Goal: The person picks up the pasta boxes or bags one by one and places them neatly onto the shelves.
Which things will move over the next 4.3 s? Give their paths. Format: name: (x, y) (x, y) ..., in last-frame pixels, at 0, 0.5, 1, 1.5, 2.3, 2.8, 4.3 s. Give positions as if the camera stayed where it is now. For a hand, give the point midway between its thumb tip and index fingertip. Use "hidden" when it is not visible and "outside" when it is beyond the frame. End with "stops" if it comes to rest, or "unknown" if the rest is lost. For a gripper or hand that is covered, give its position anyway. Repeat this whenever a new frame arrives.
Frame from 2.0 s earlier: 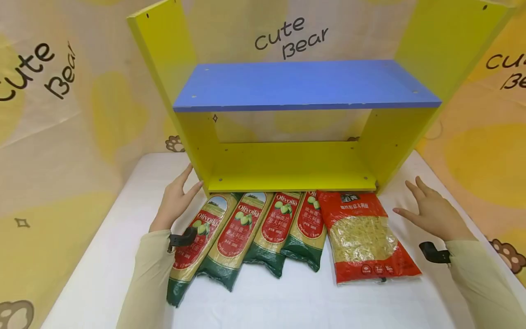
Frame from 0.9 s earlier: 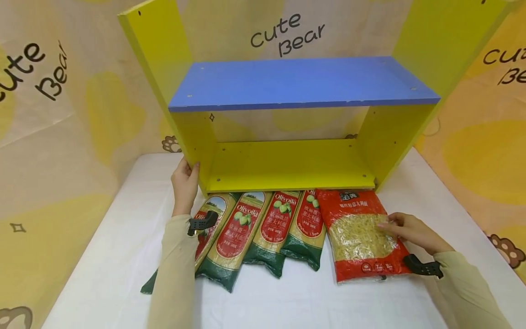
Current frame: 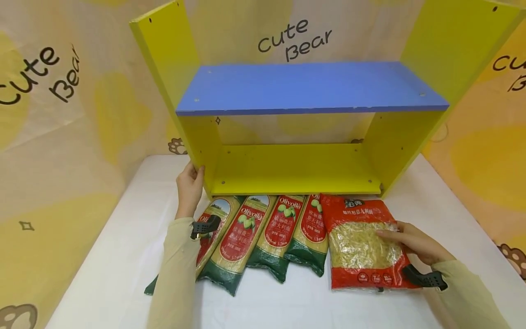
red bag of fusilli pasta: (364, 241) (363, 242) (362, 242) (362, 240) (354, 231) (353, 216) (296, 106)
right hand: (376, 234) (370, 231) (370, 232) (370, 224) (365, 215) (370, 197) (314, 78)

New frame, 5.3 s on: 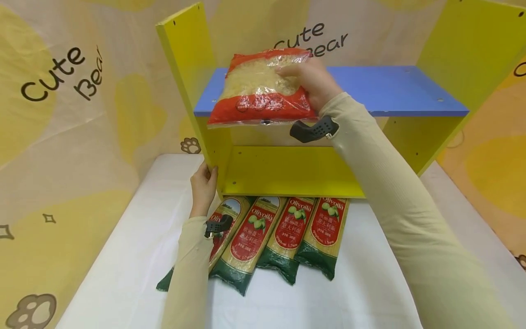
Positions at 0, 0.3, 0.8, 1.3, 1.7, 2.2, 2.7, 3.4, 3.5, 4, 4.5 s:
red bag of fusilli pasta: (263, 85) (250, 87) (240, 81) stops
right hand: (274, 69) (260, 71) (251, 69) (258, 73) (272, 74) (294, 86) (315, 115) (344, 160) (344, 165) (347, 195) (343, 214)

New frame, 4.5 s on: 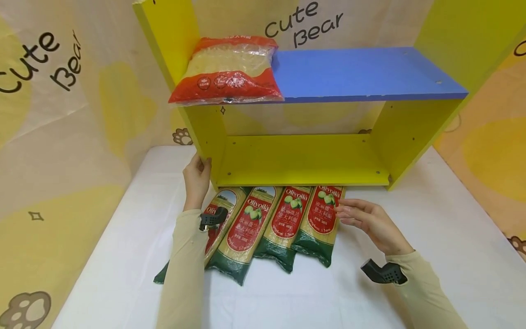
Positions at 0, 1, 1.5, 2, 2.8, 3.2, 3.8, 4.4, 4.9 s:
green and gold Olivoila spaghetti pack: (323, 213) (323, 213) (323, 213) (323, 213) (321, 212) (321, 211) (322, 215) (321, 224) (320, 232)
right hand: (340, 204) (344, 215) (343, 216) (340, 218) (330, 213) (326, 212) (324, 210) (324, 218) (321, 226)

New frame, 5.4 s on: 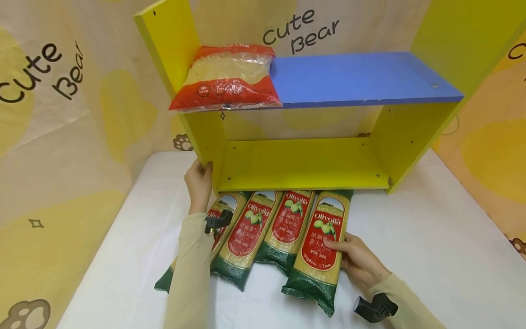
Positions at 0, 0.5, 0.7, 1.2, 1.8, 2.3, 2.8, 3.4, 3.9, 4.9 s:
green and gold Olivoila spaghetti pack: (322, 241) (326, 246) (328, 248) (338, 239) (358, 219) (367, 205) (366, 176) (351, 142) (342, 113) (323, 85)
right hand: (325, 235) (330, 237) (331, 239) (340, 234) (361, 214) (371, 197) (373, 166) (357, 129) (349, 105) (326, 79)

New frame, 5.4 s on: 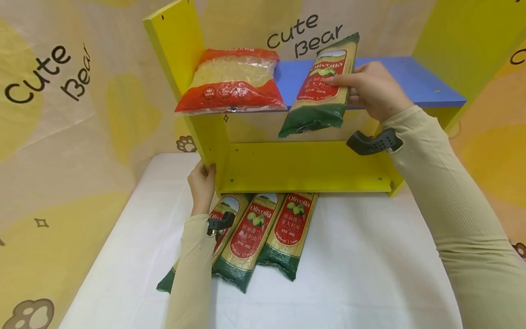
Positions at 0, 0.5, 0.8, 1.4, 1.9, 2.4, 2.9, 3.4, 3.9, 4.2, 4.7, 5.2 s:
right hand: (326, 78) (323, 79) (321, 79) (338, 81) (344, 87) (354, 96) (353, 129) (342, 160) (332, 189) (328, 203) (320, 213) (313, 219)

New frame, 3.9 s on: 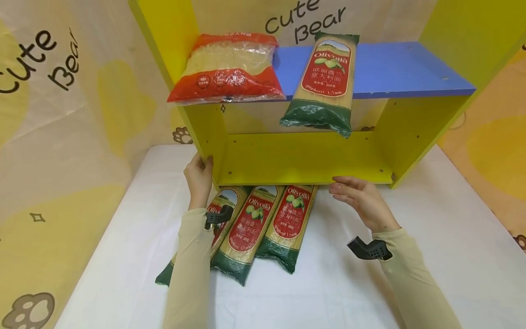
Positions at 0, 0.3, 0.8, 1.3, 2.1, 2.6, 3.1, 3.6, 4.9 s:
green and gold Olivoila spaghetti pack: (290, 218) (290, 218) (290, 218) (290, 218) (288, 217) (288, 216) (290, 216) (294, 224) (322, 243)
right hand: (332, 182) (328, 196) (320, 207) (312, 212) (299, 211) (297, 209) (298, 207) (296, 212) (323, 232)

